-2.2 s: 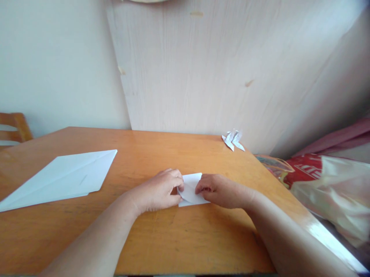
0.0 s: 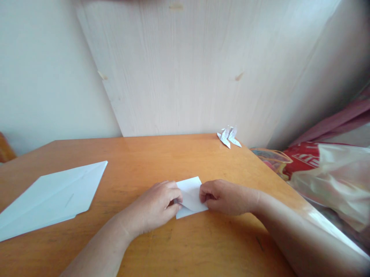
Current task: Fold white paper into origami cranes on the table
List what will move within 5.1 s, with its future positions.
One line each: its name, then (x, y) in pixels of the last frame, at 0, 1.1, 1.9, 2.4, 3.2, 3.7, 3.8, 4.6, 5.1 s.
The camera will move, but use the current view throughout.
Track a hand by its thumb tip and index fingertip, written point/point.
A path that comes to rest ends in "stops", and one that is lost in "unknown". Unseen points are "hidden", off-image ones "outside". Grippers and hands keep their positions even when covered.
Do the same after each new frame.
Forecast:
left hand: (178, 206)/(180, 210) (178, 201)/(175, 205) (181, 194)/(176, 203) (180, 196)/(175, 203) (178, 195)/(175, 201) (178, 196)/(177, 198) (177, 196)/(179, 196) (195, 200)/(186, 199) (195, 200)/(185, 198)
right hand: (213, 204)/(206, 207) (210, 204)/(211, 209) (210, 204)/(212, 210) (209, 202)/(212, 208) (211, 203)/(212, 209) (210, 202)/(211, 209) (210, 202)/(211, 209) (209, 203)/(213, 210) (212, 198)/(209, 202)

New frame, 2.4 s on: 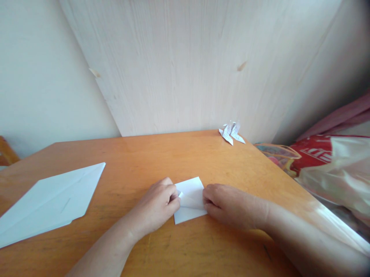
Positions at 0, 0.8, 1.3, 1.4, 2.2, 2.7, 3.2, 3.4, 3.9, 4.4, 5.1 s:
left hand: (179, 198)/(173, 206) (177, 197)/(174, 204) (177, 198)/(176, 201) (176, 199)/(178, 198) (195, 203)/(185, 201) (195, 203)/(185, 200) (195, 203)/(185, 200) (195, 202)/(185, 201) (196, 202)/(184, 201) (195, 202)/(185, 200) (193, 201)/(184, 200)
right hand: (210, 205)/(213, 212) (212, 205)/(214, 212) (211, 205)/(213, 213) (211, 205)/(213, 212) (210, 206)/(214, 214) (214, 200)/(211, 205) stops

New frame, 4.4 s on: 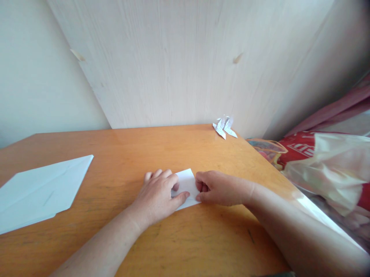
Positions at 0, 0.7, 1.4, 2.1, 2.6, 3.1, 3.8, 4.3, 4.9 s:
left hand: (186, 194)/(175, 192) (184, 193)/(175, 191) (183, 193)/(176, 190) (183, 193)/(175, 190) (184, 194)/(175, 190) (183, 195)/(176, 190) (183, 196)/(177, 190) (184, 195)/(177, 190) (170, 190)/(177, 192)
right hand: (203, 199)/(202, 194) (204, 198)/(202, 194) (204, 199)/(202, 195) (191, 194)/(199, 194) (201, 199)/(201, 194) unknown

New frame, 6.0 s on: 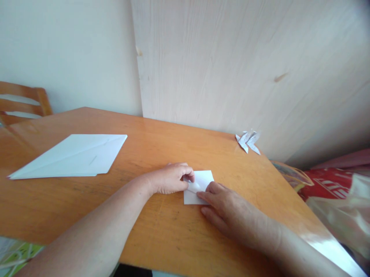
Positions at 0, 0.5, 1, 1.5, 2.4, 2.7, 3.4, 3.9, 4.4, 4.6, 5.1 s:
right hand: (207, 209)/(202, 208) (203, 214)/(202, 209) (201, 216)/(201, 207) (198, 217)/(199, 206) (192, 215)/(188, 193) (192, 213)/(187, 192) (198, 206)/(195, 199) (212, 213)/(203, 201) (202, 204)/(195, 198) (202, 204)/(190, 196) (205, 201)/(191, 196)

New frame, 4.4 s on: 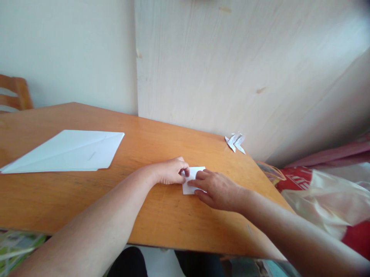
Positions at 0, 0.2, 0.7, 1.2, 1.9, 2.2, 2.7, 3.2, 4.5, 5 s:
small folded white paper: (194, 178) (193, 179) (193, 179) (195, 180) (196, 180) (196, 180) (197, 180) (197, 179) (196, 189) (196, 188)
left hand: (185, 181)/(188, 179) (183, 179)/(188, 179) (184, 181)/(188, 179) (181, 180)/(187, 178) (182, 180)/(187, 178) (182, 180)/(187, 178) (183, 180)/(187, 178) (184, 178)/(187, 177) (189, 189)/(194, 182) (187, 197)/(195, 184)
right hand: (199, 193)/(193, 189) (199, 193)/(188, 188) (202, 191)/(189, 188) (210, 194)/(198, 191) (222, 201)/(211, 196) (224, 203)/(212, 197) (230, 203)/(219, 200) (214, 201)/(203, 185) (219, 195)/(209, 189) (216, 195)/(205, 192)

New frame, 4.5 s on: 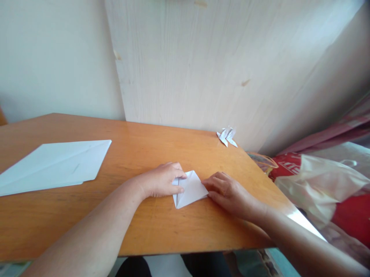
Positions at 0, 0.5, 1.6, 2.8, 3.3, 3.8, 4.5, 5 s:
left hand: (183, 190)/(188, 182) (181, 199)/(189, 184) (181, 204)/(189, 185) (186, 203)/(189, 183) (186, 203)/(188, 185) (178, 202)/(188, 186) (187, 202)/(188, 184) (185, 205)/(188, 185)
right hand: (213, 192)/(203, 187) (209, 193)/(198, 191) (200, 191)/(195, 191) (194, 185)/(201, 183) (194, 186)/(199, 183) (195, 183)/(199, 186) (196, 186)/(201, 185) (195, 185)/(199, 182)

